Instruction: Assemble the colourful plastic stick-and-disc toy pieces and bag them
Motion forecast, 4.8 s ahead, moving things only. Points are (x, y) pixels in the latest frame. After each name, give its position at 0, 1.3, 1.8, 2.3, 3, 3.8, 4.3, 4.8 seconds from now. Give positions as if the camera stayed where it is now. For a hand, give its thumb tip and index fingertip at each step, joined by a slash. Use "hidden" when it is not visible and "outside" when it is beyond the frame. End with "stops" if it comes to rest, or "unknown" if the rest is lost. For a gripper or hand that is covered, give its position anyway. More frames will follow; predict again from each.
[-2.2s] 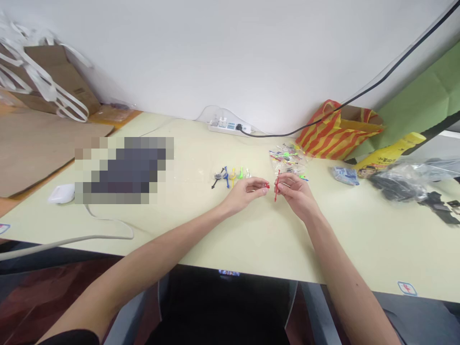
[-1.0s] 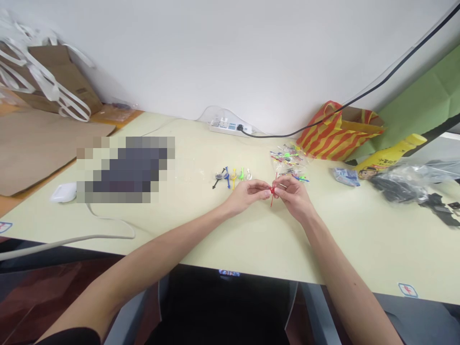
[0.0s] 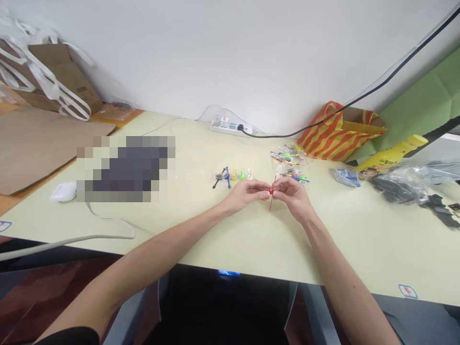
red toy stick: (272, 193) (262, 179) stops
red toy disc: (271, 191) (261, 180) (260, 178) stops
black stick-and-disc toy: (219, 177) (219, 177) (219, 177) (210, 178) (251, 195) (240, 216) (248, 211) (234, 211)
clear plastic bag: (194, 175) (194, 175) (193, 177) (187, 181) (191, 209) (209, 214) stops
left hand: (272, 196)/(272, 192) (212, 159)/(214, 156) (212, 173)/(212, 162) (209, 172)/(207, 159) (211, 215)/(212, 192) (239, 230)/(236, 201) (233, 220)/(235, 203) (231, 216)/(236, 203)
right hand: (273, 194)/(276, 188) (257, 179)/(260, 182) (236, 180)/(234, 178) (219, 174)/(213, 174) (257, 197)/(255, 193) (251, 227)/(241, 226) (262, 220)/(249, 217) (246, 216)/(237, 220)

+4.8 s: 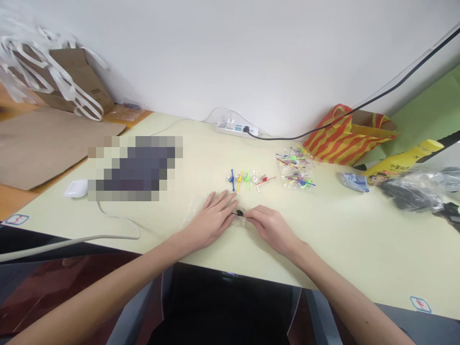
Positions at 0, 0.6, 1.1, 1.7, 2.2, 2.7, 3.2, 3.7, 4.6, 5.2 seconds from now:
black stick-and-disc toy: (240, 213) (240, 211) (239, 212) hidden hidden (232, 209) hidden hidden (226, 205) hidden
blue stick-and-disc toy: (232, 179) (232, 179) (232, 179) (232, 179) (232, 179) (232, 179) (232, 179) (232, 179) (230, 165) (257, 206)
clear plastic bag: (214, 213) (210, 209) (214, 210) (211, 206) (213, 208) (225, 217) (229, 217) (229, 215) stops
left hand: (236, 218)/(242, 204) (226, 216)/(232, 217) (233, 212)/(224, 218) (242, 211)/(239, 215) (242, 211)/(237, 218) (230, 238)/(235, 198) (234, 233)/(241, 203) (232, 229)/(238, 200) (230, 227)/(235, 196) (231, 225)/(235, 193)
right hand: (251, 218)/(242, 221) (249, 216)/(243, 221) (251, 215)/(241, 217) (244, 208)/(234, 199) (240, 208)/(230, 191) (234, 211)/(234, 208) (243, 205)/(238, 199) (249, 208)/(244, 205) (229, 171)/(225, 165) (251, 214)/(243, 209)

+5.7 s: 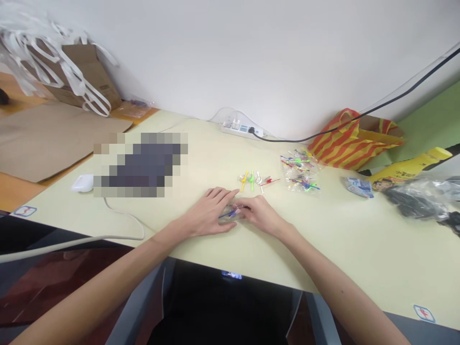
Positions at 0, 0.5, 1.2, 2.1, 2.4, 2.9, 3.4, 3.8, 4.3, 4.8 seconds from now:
blue stick-and-disc toy: (234, 213) (230, 210) (232, 204) (232, 204) (232, 204) (232, 204) (232, 204) (232, 204) (232, 204) (241, 202)
yellow stick-and-disc toy: (244, 180) (244, 180) (244, 180) (264, 197) (264, 205) (229, 217) (227, 218) (226, 216) (228, 212) (239, 209)
green stick-and-disc toy: (251, 180) (251, 180) (251, 180) (251, 180) (251, 180) (251, 180) (251, 180) (251, 180) (253, 180) (270, 183)
clear plastic bag: (230, 215) (230, 214) (232, 211) (233, 211) (234, 211) (231, 214) (231, 215) (231, 215) (236, 213) (244, 211)
left hand: (235, 224)/(241, 194) (237, 224)/(241, 194) (235, 222)/(240, 194) (234, 224)/(240, 192) (234, 224)/(240, 193) (234, 224)/(239, 194) (236, 223)/(240, 194) (234, 221)/(239, 194) (238, 227)/(240, 191) (252, 223)/(260, 192)
right hand: (242, 210)/(234, 215) (240, 206)/(232, 212) (255, 182)/(254, 184) (265, 205)/(259, 194) (261, 216)/(258, 213) (241, 213)/(232, 217) (239, 214)/(233, 219) (239, 219)/(231, 229) (249, 181)/(248, 176) (267, 188)/(273, 184)

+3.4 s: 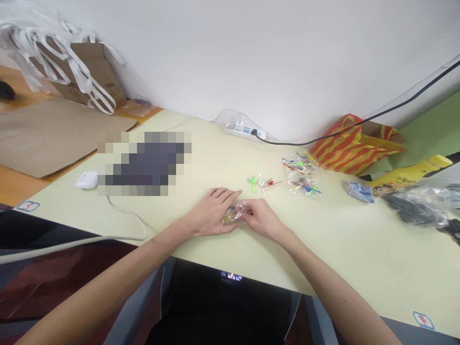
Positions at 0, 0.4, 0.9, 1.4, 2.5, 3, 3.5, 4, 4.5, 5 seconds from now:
blue stick-and-disc toy: (235, 205) (235, 205) (235, 205) (244, 204) (239, 205) (239, 204) (239, 205) (238, 205) (238, 205) (236, 209)
yellow stick-and-disc toy: (229, 218) (228, 217) (230, 213) (242, 210) (233, 212) (233, 211) (233, 212) stops
green stick-and-disc toy: (254, 182) (254, 182) (255, 182) (273, 185) (266, 205) (260, 202) (252, 199) (249, 203) (247, 200) (245, 202)
clear plastic bag: (233, 216) (233, 216) (238, 214) (247, 212) (237, 210) stops
left hand: (238, 225)/(243, 195) (236, 222)/(242, 195) (240, 228)/(243, 192) (254, 225)/(263, 194) (247, 193)/(245, 199) stops
right hand: (242, 216)/(235, 220) (241, 220)/(233, 230) (251, 183)/(251, 178) (270, 190)/(276, 186) (269, 208)/(269, 206) (265, 202)/(262, 205) (264, 198)/(264, 202) (261, 200)/(259, 202) (260, 201)/(260, 204) (256, 202)/(250, 200)

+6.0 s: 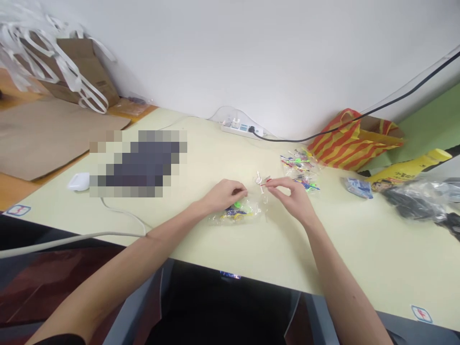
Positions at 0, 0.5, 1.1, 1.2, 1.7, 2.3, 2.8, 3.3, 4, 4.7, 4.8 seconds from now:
red toy stick: (271, 181) (271, 181) (271, 181) (271, 181) (271, 181) (271, 181) (271, 181) (271, 181) (269, 184) (259, 205) (261, 204)
red toy disc: (270, 179) (270, 179) (270, 179) (270, 179) (270, 179) (270, 179) (270, 179) (270, 179) (268, 182) (259, 203) (261, 202)
white stick-and-disc toy: (259, 180) (252, 172) (274, 208) (269, 210) (265, 204) (251, 202) (249, 202) (248, 202) stops
right hand: (267, 188)/(263, 188) (248, 175)/(248, 174) (279, 215)/(274, 207) (274, 214)/(270, 209) (270, 202)/(275, 205) (261, 202)/(257, 206) (258, 202)/(251, 208) (255, 201)/(255, 203) (280, 185)/(276, 187) (273, 204)/(269, 208) (274, 202)/(270, 207)

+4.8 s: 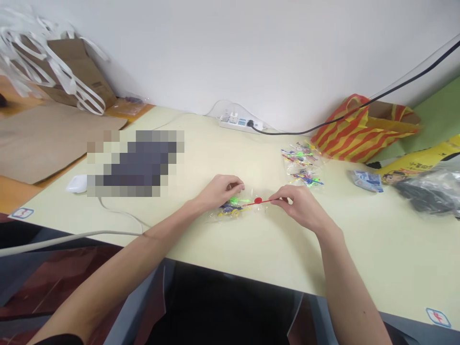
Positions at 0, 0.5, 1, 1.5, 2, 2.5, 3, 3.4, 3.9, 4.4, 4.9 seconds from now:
red toy stick: (258, 202) (254, 197) (240, 197) (236, 197) (234, 190) (232, 197) (231, 197) (241, 207) (243, 205) (245, 199) (299, 187)
red toy disc: (258, 200) (254, 197) (247, 194) (240, 192) (233, 190) (232, 197) (231, 197) (241, 207) (243, 205) (245, 199) (299, 187)
black stick-and-disc toy: hidden hidden hidden hidden hidden (224, 209) (224, 209) (241, 223) (245, 223) (245, 216) (290, 197)
blue stick-and-disc toy: (227, 208) (227, 208) (228, 210) (229, 209) (232, 203) (226, 213) (228, 212) (249, 219) (253, 215) (252, 211) (297, 199)
yellow stick-and-disc toy: (234, 213) (234, 213) (235, 214) (237, 211) (238, 204) (234, 210) (236, 210) (253, 213) (257, 208) (259, 202) (306, 200)
green stick-and-disc toy: (235, 201) (234, 201) (235, 204) (236, 202) (239, 195) (237, 203) (237, 202) (249, 206) (252, 202) (253, 199) (307, 192)
clear plastic bag: (235, 208) (234, 208) (234, 210) (236, 206) (236, 197) (235, 204) (236, 204) (245, 207) (248, 207) (249, 203) (302, 193)
left hand: (243, 187)/(242, 193) (243, 186)/(243, 191) (244, 189)/(244, 194) (244, 185)/(243, 192) (238, 172)/(238, 178) (237, 168)/(234, 174) (243, 181)/(238, 174) (240, 178)/(244, 177) (244, 182)/(243, 186) (244, 182)/(237, 174) (240, 173)/(237, 172)
right hand: (272, 200)/(268, 204) (267, 200)/(264, 203) (251, 198)/(243, 199) (261, 188)/(254, 192) (254, 193)/(268, 170) (262, 187)/(262, 190) (253, 193)/(258, 180) (264, 187)/(257, 184) (265, 184)/(262, 183) (266, 184)/(268, 186) (330, 197)/(339, 199)

